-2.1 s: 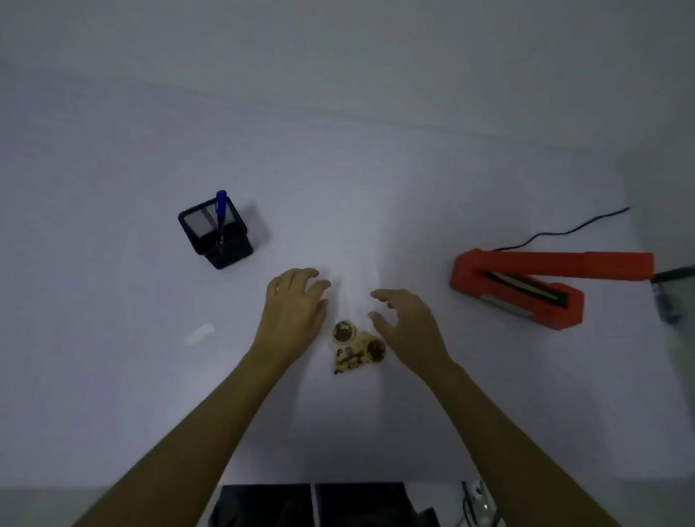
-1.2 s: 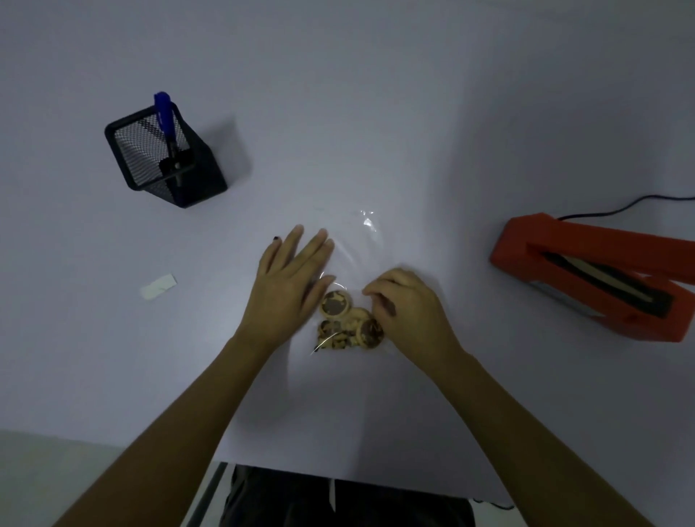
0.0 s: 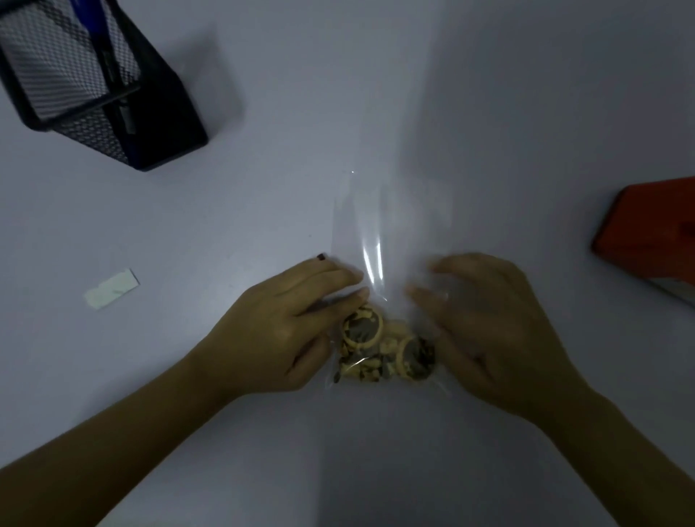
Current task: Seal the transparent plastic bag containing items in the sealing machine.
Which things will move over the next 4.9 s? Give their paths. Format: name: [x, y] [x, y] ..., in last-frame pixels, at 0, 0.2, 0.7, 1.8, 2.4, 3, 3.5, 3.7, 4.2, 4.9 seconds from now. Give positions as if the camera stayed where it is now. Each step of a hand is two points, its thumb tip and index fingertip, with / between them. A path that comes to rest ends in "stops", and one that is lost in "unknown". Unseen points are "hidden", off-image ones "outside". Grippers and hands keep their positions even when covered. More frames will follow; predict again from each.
left hand: [326, 312]/[356, 289] [322, 317]/[353, 290] [322, 313]/[351, 288] [357, 297]/[356, 193] [364, 298]/[359, 190] [365, 300]/[358, 188] [365, 296]/[358, 186] [381, 264]/[396, 198] [365, 302]/[365, 173] [361, 308]/[349, 160]
right hand: [436, 310]/[416, 283] [440, 327]/[416, 300] [429, 327]/[403, 292] [426, 269]/[419, 262] [421, 254]/[472, 172] [415, 288]/[445, 196] [414, 304]/[433, 219] [411, 301]/[428, 215] [413, 308]/[431, 221] [391, 287]/[415, 201]

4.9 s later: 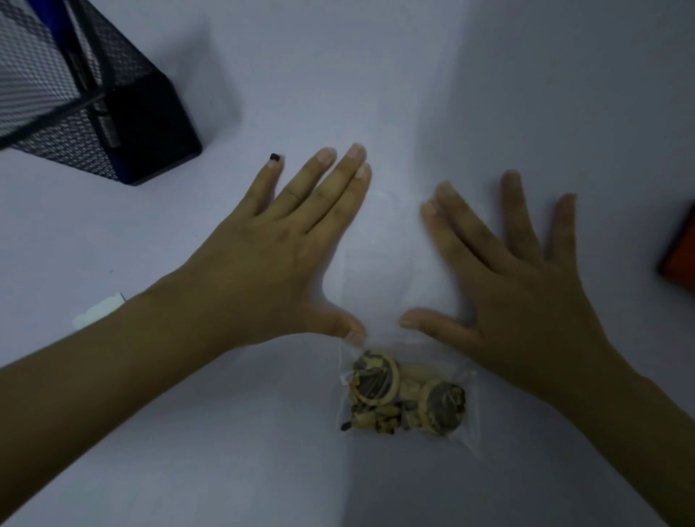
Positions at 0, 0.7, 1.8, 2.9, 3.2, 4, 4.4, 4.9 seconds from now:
transparent plastic bag with items: [404, 315] [410, 322] [425, 331] outside outside outside outside hidden
left hand: [370, 341]/[357, 167] [377, 346]/[363, 170] [418, 290]/[391, 267] [687, 371]/outside outside outside outside unknown
right hand: [406, 313]/[435, 211] [436, 333]/[457, 244] [448, 340]/[474, 242] outside outside outside outside unknown

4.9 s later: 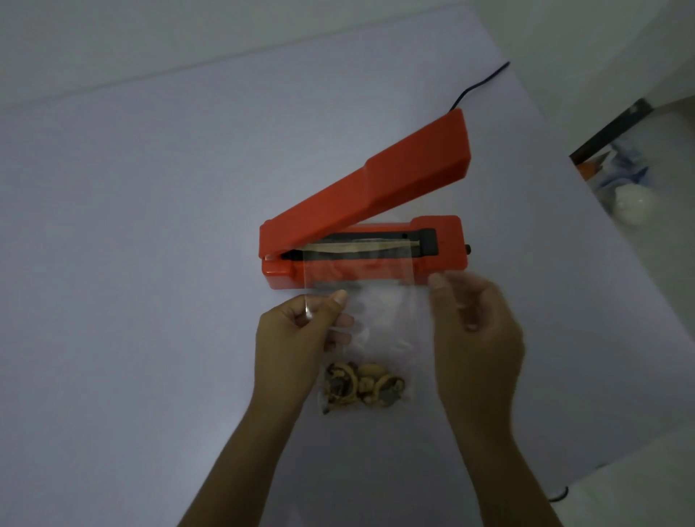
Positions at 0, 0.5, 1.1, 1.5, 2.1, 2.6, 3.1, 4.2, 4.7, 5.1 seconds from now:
red heat sealer arm: [367, 189] [371, 206] [376, 223] [371, 233] [369, 239] [366, 239] [366, 239] [375, 229] [380, 193] [380, 193]

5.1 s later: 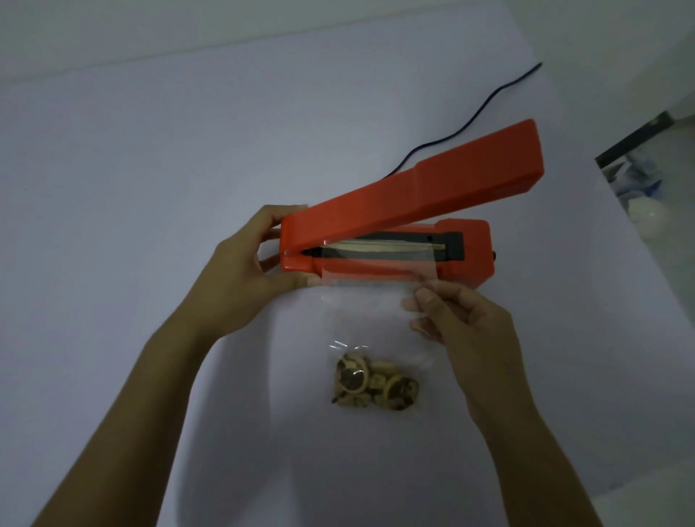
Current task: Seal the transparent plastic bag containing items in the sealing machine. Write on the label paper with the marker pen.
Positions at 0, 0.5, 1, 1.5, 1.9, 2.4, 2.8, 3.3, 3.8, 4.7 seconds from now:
transparent plastic bag with items: [378, 326] [371, 317] [370, 325] [259, 338] [167, 373] [179, 373] [91, 430] stops
left hand: [321, 275]/[309, 209] [321, 276]/[309, 210] [308, 283]/[274, 202] [231, 375]/[235, 376] [133, 405]/[127, 409] [132, 387]/[149, 344] [43, 396]/[55, 337] outside outside unknown
right hand: [425, 292]/[416, 289] [425, 290]/[413, 284] [434, 322]/[417, 316] [298, 303]/[276, 307] [210, 312]/[204, 309] [212, 341]/[216, 301] [148, 330]/[165, 290] outside outside unknown

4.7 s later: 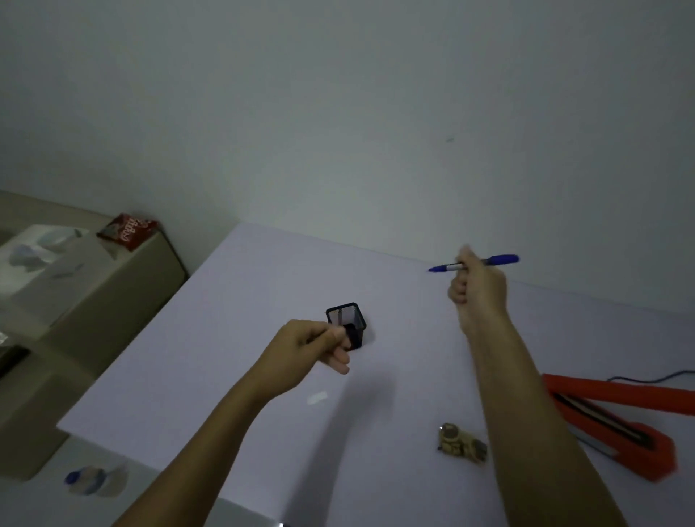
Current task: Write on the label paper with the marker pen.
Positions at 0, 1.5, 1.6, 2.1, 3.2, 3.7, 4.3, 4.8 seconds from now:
blue marker pen: [474, 263] [359, 385] [336, 411] [348, 423] [352, 424] [351, 414] [343, 405] [356, 400]
small blue pen cap: [437, 268] [298, 351] [298, 351] [294, 349] stops
small white label paper: [317, 398] [317, 398] [317, 398] [337, 393] [343, 395] hidden hidden hidden
left hand: [340, 329]/[347, 350] [269, 362]/[276, 361] [272, 373]/[279, 372] [300, 366]/[304, 353] [340, 395]/[337, 388] [338, 391]/[337, 395] [336, 398]/[336, 401] [344, 378]/[357, 383]
right hand: [457, 247]/[455, 262] [352, 381]/[346, 385] [336, 408]/[336, 384] [353, 422]/[350, 383] [355, 427]/[356, 387] [350, 413]/[353, 385] [349, 401]/[349, 409] [358, 398]/[356, 402]

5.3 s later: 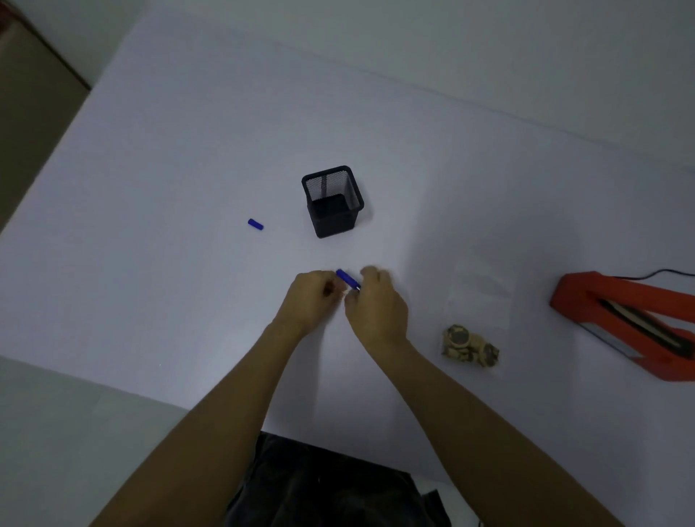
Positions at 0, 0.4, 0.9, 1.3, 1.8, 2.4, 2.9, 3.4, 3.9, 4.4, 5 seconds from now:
blue marker pen: [354, 285] [345, 270] [351, 266] [365, 263] [378, 259] [366, 273] [362, 271] [362, 274] stops
left hand: [336, 289]/[342, 291] [334, 287]/[332, 268] [337, 310]/[335, 294] [333, 309]/[333, 293] [332, 312]/[335, 294] [333, 313]/[335, 297] stops
right hand: [351, 289]/[361, 280] [334, 278]/[338, 281] [345, 267]/[344, 275] [360, 250]/[345, 276] [338, 256]/[340, 271] [341, 259]/[342, 276] stops

